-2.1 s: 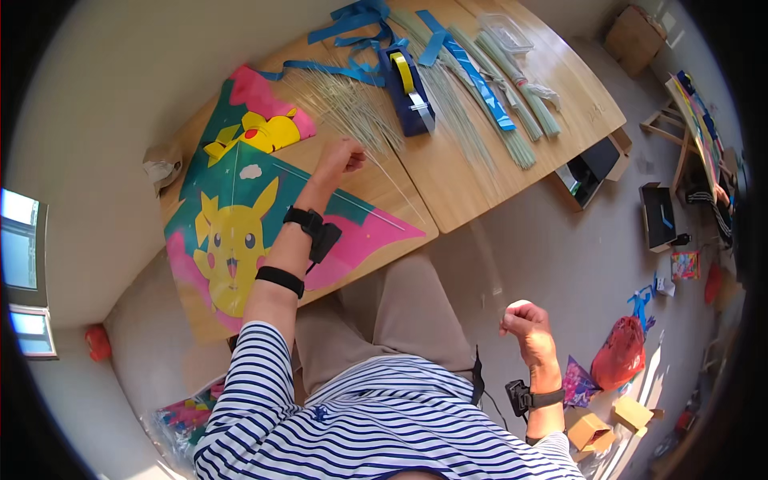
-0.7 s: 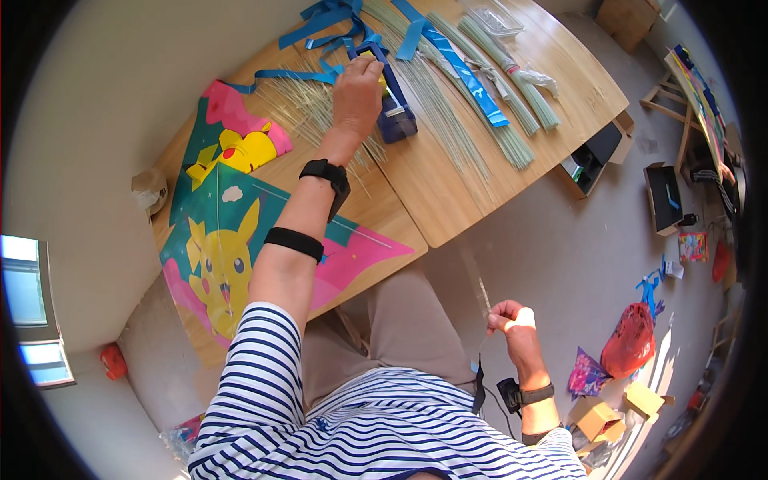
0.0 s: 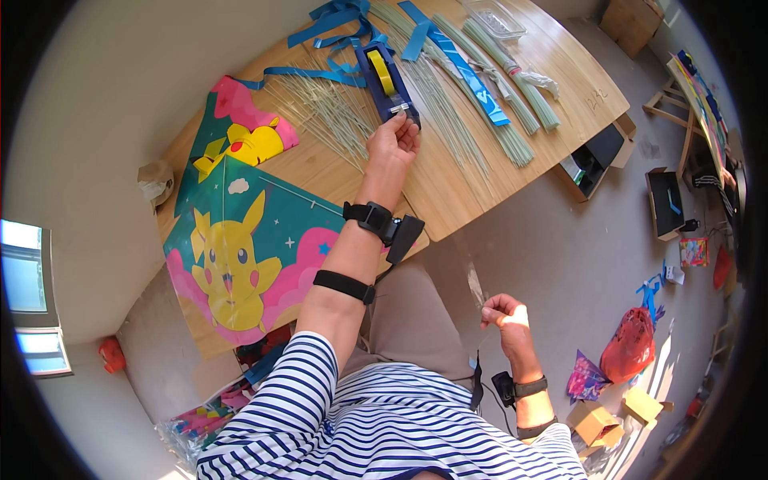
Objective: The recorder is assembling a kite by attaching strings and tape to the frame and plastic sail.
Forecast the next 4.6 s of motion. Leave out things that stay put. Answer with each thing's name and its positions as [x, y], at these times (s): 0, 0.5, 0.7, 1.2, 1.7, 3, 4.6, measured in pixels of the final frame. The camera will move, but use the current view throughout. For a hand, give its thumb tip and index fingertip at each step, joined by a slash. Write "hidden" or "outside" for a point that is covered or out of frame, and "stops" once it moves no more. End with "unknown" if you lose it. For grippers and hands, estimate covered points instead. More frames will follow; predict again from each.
long clear tape strip: [474, 283] [473, 278] [473, 275] [465, 238] [407, 276] [280, 339] [260, 252]
left hand: [402, 112]/[401, 117] [407, 114]/[406, 114] [409, 112]/[406, 115] [420, 127]/[411, 122] [270, 206]/[267, 198] [171, 335]/[165, 335] [139, 241]/[135, 232]
right hand: [485, 311]/[485, 311] [483, 308]/[483, 309] [483, 305]/[482, 306] [488, 311]/[489, 310] [475, 314]/[477, 309] [440, 319]/[439, 318] [404, 268]/[403, 262]

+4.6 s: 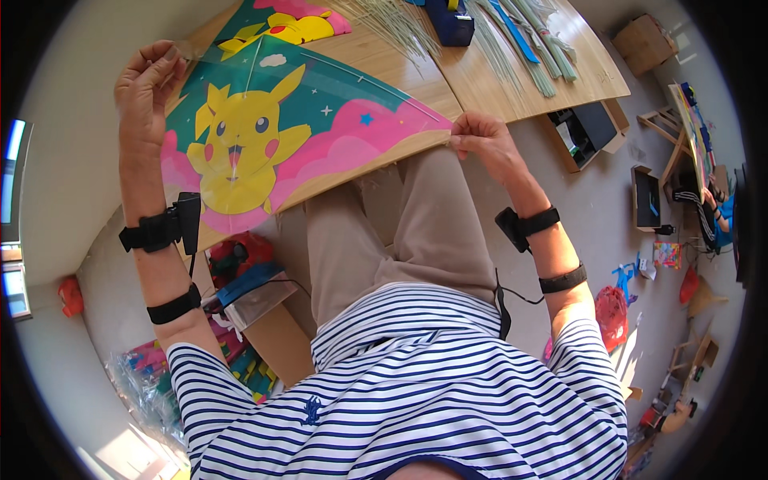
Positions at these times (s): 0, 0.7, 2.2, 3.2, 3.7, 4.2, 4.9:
long clear tape strip: [324, 79] [358, 77] [367, 89] stops
left hand: [169, 56]/[168, 47] [248, 37]/[248, 34] [284, 52]/[283, 51] [291, 55]/[290, 53] stops

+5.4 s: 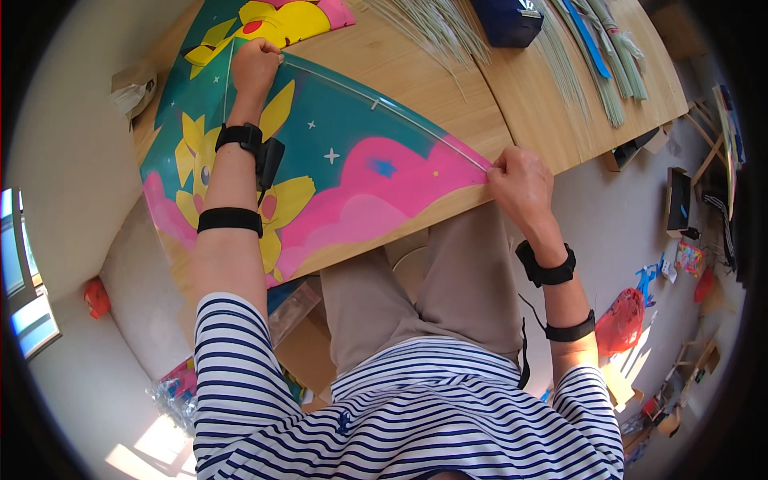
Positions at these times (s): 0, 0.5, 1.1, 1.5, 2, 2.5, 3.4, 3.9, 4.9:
Pikachu kite sail: [282, 156] [282, 156] [282, 156] [283, 154] [281, 162] [282, 155] [269, 165] stops
long clear tape strip: [386, 106] [383, 102] [387, 102] [378, 87] [381, 89] [383, 91] [380, 100] [399, 108] [397, 130]
left hand: [280, 56]/[275, 54] [275, 54]/[269, 56] [291, 85]/[287, 62] [295, 86]/[291, 62] [298, 85]/[294, 62] [298, 87]/[292, 63] [358, 134]/[352, 101] [354, 132]/[349, 98] [309, 217]/[288, 186]
right hand: [501, 167]/[502, 172] [500, 168]/[504, 171] [504, 167]/[508, 168] [355, 72]/[356, 71] [304, 56]/[311, 49] [390, 85]/[394, 83] [400, 97]/[403, 94] [502, 163]/[498, 161] outside

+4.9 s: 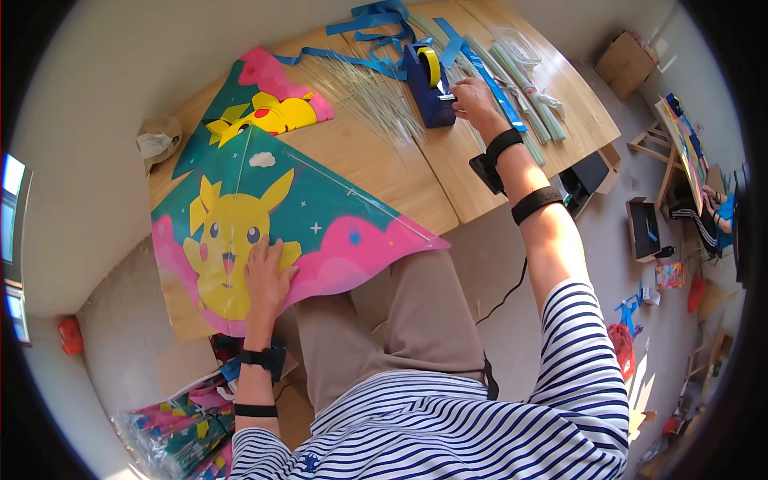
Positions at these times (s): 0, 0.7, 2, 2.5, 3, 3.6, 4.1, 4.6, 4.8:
short clear tape piece: hidden hidden hidden [444, 105] [444, 124] [355, 187] stops
right hand: [446, 85]/[451, 87] [449, 97]/[450, 104] [448, 104]/[447, 104] [446, 105]/[446, 105] [443, 125]/[445, 130] [364, 188]/[366, 183] [364, 187]/[365, 184] [361, 184]/[367, 180] [358, 181]/[367, 186]

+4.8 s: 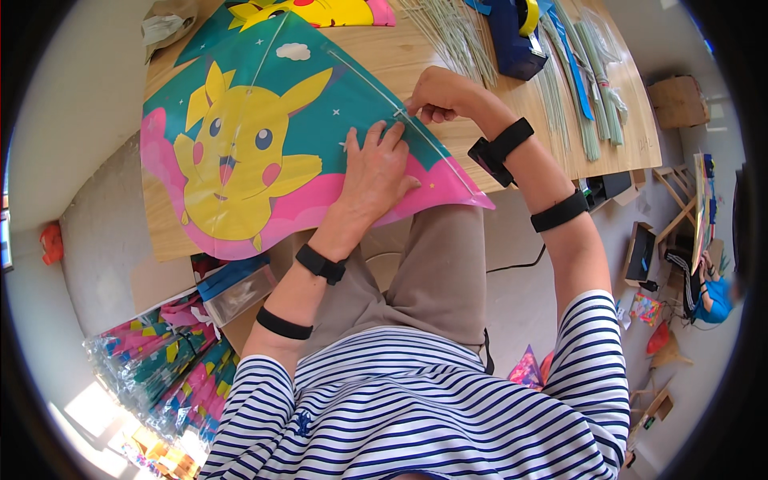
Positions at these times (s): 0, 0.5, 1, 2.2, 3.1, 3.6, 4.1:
short clear tape piece: hidden hidden hidden hidden [526, 66] [519, 83] [406, 98]
right hand: [407, 107]/[415, 115] [422, 108]/[425, 106] [405, 112]/[408, 111] [532, 44]/[533, 52] [530, 67]/[527, 72] [520, 79]/[522, 80] [413, 91]/[416, 92]

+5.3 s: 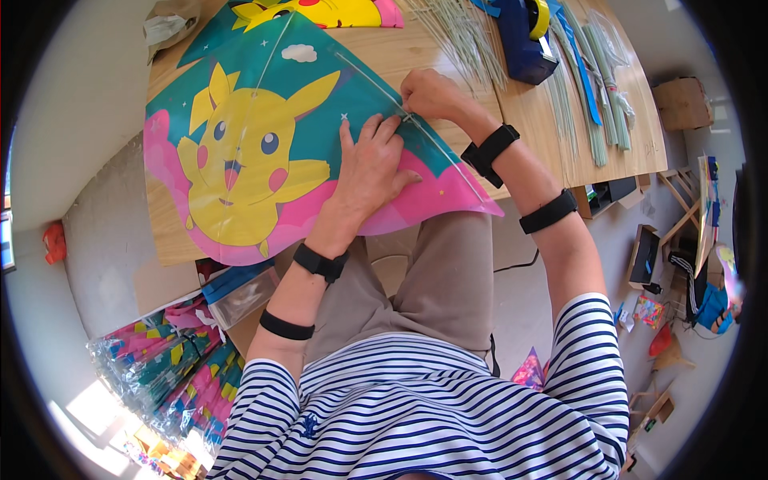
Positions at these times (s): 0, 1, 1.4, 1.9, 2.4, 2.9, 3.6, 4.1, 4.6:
Pikachu kite sail: [288, 146] [288, 147] [288, 147] [286, 148] [290, 144] [289, 145] [278, 148] [284, 146] [314, 82]
left hand: [413, 177]/[395, 147] [416, 178]/[397, 144] [417, 179]/[399, 144] [417, 176]/[399, 142] [418, 177]/[401, 144] [415, 177]/[400, 143] [240, 205]/[214, 188] [287, 225]/[251, 208] [422, 199]/[393, 163]
right hand: [408, 105]/[410, 103] [425, 99]/[428, 97] [417, 101]/[413, 100] [410, 106]/[410, 103] [411, 102]/[414, 100] [408, 101]/[410, 101] [458, 147]/[470, 137] [467, 120]/[473, 115] outside

